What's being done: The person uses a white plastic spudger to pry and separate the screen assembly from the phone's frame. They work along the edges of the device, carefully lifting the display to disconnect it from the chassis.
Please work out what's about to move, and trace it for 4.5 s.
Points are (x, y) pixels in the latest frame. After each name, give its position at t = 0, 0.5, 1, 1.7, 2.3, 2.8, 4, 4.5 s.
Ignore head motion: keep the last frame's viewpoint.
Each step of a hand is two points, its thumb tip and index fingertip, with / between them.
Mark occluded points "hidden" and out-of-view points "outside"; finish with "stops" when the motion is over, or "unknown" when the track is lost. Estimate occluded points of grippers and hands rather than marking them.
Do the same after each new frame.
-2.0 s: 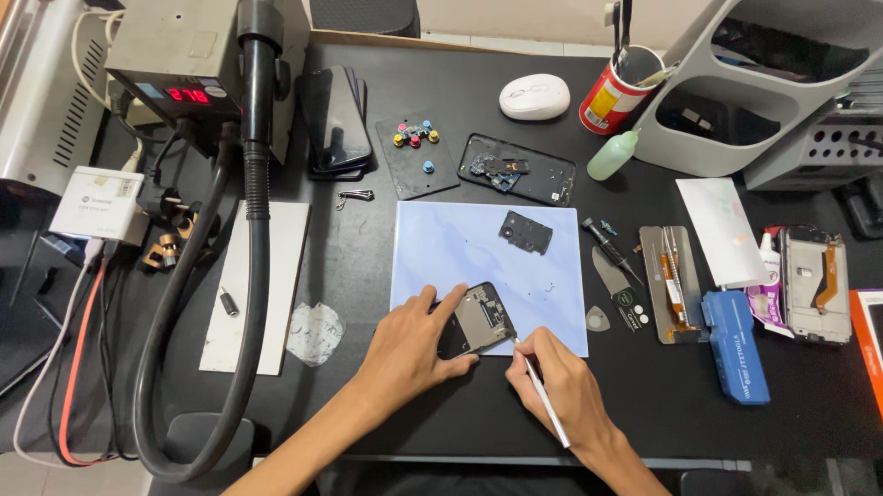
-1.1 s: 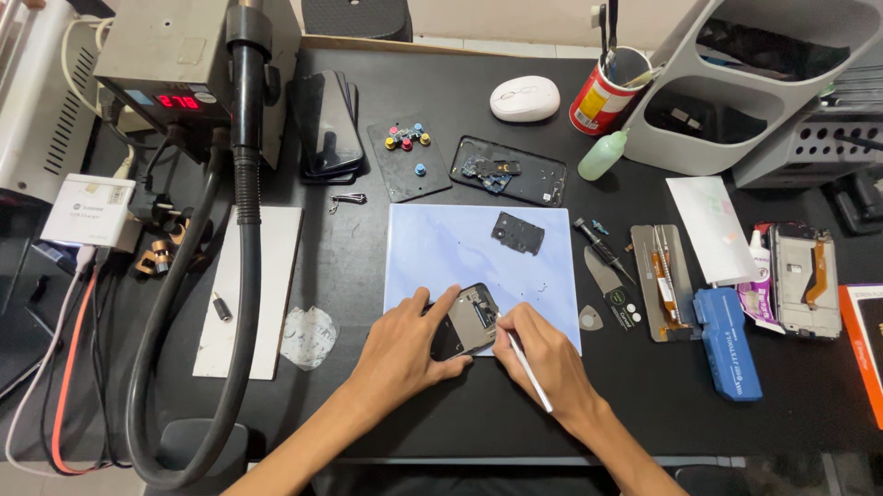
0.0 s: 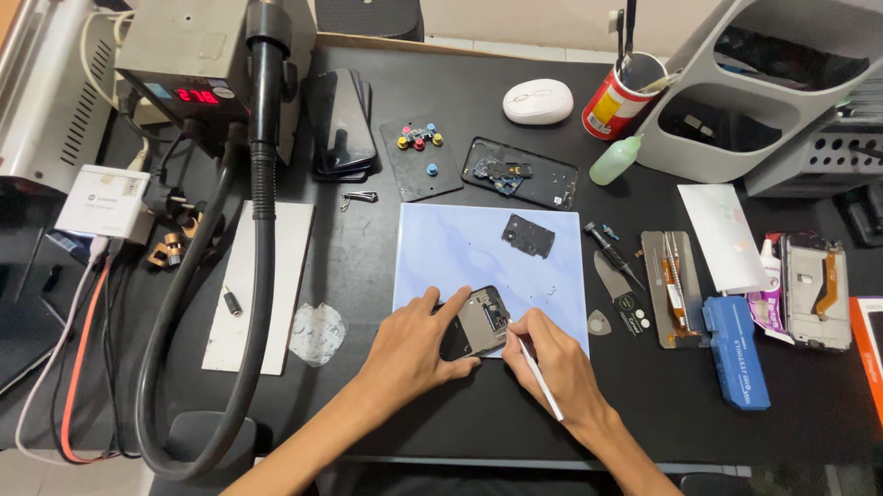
black phone frame with exposed metal interior: (444, 335) (443, 336) (445, 337) (447, 337) (447, 337) (454, 336) (476, 345) (476, 347)
white-handled spudger pry tool: (534, 369) (532, 357) (533, 359) (537, 356) (537, 356) (557, 337) stops
left hand: (471, 368)/(465, 287) (471, 368)/(464, 287) (474, 370)/(467, 287) (472, 369)/(467, 288) (471, 370)/(466, 287) (471, 375)/(473, 289) (481, 377)/(496, 303) (473, 365)/(497, 306)
right hand: (508, 338)/(519, 332) (507, 333)/(513, 320) (510, 330)/(520, 324) (513, 329)/(521, 323) (512, 329)/(521, 321) (525, 316)/(524, 296) (533, 318)/(539, 314) (534, 325)/(541, 321)

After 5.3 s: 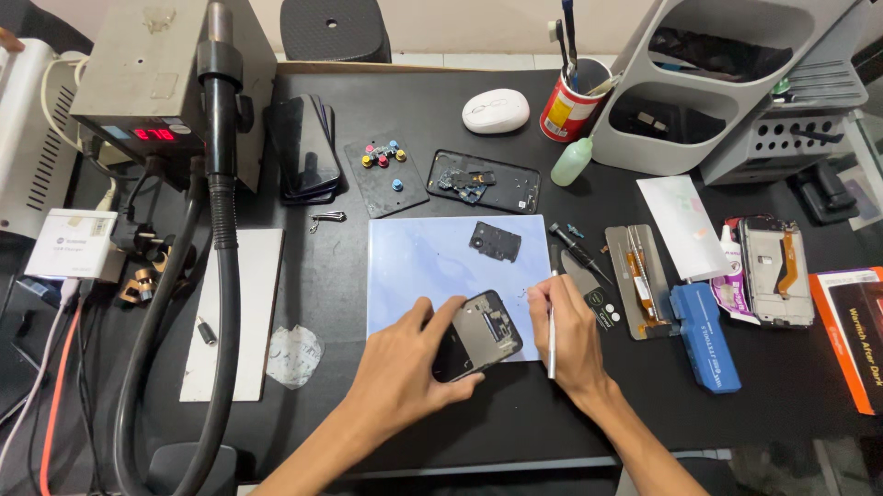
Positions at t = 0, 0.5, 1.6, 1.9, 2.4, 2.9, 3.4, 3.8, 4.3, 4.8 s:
black phone frame with exposed metal interior: (453, 346) (446, 338) (478, 318) (467, 333) (432, 324) stops
white-handled spudger pry tool: (552, 321) (549, 319) (552, 343) (543, 348) (548, 402) (540, 430) (524, 412) stops
left hand: (474, 385)/(459, 298) (450, 323)/(450, 306) (413, 327)/(419, 270) (449, 357)/(484, 327) (418, 356)/(450, 321) stops
right hand: (533, 292)/(537, 297) (526, 289)/(524, 284) (515, 324)/(502, 320) (510, 324)/(486, 335) (526, 386)/(531, 366) (518, 412)/(517, 399) (498, 393)/(503, 377) stops

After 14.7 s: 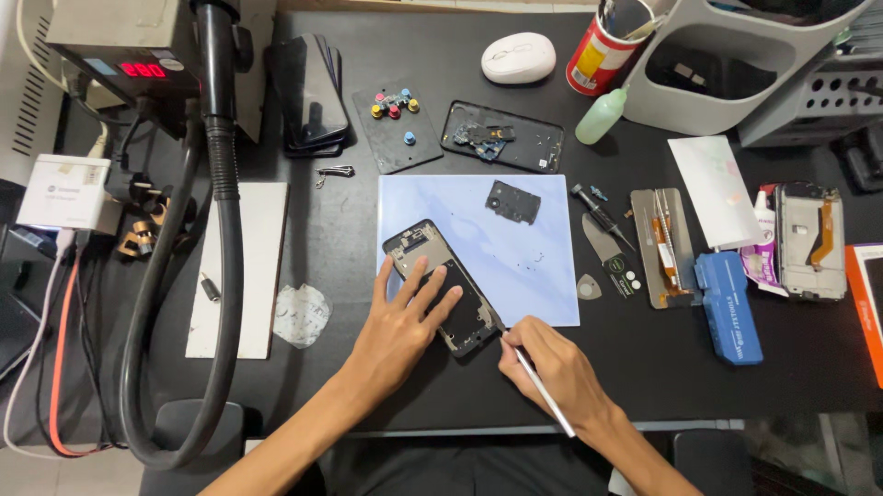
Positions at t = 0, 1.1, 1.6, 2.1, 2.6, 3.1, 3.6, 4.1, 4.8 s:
white-handled spudger pry tool: (535, 376) (533, 376) (529, 371) (532, 376) (531, 380) (551, 377) (545, 399) (536, 392) (537, 389)
right hand: (507, 348)/(519, 342) (503, 345)/(515, 341) (502, 342)/(514, 338) (503, 343)/(513, 339) (502, 351)/(514, 347) (521, 349)/(533, 345) (518, 368)/(532, 361) (508, 373)/(512, 357) (510, 361)/(517, 349)

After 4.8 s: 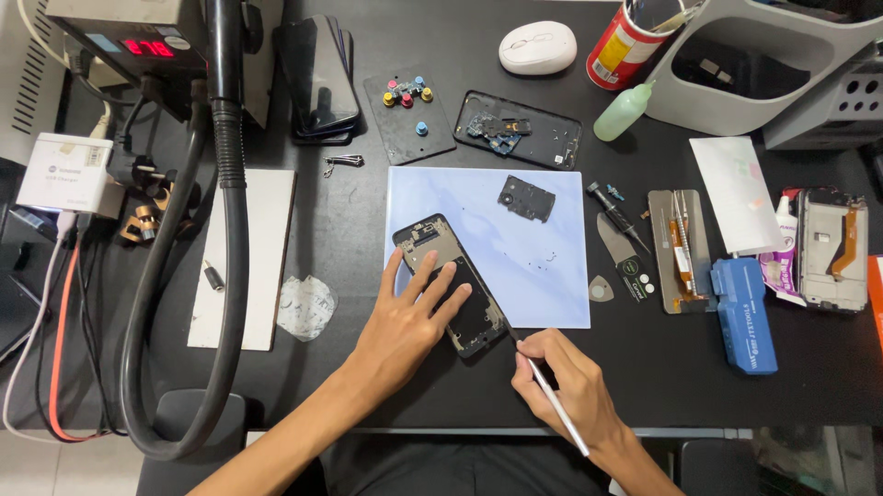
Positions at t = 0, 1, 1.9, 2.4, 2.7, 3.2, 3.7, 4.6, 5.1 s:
white-handled spudger pry tool: (548, 390) (538, 386) (530, 367) (541, 367) (545, 376) (542, 382) stops
right hand: (520, 360)/(528, 348) (515, 357)/(518, 345) (508, 339)/(514, 331) (519, 342)/(527, 334) (518, 348)/(524, 338) (518, 357)/(524, 345) stops

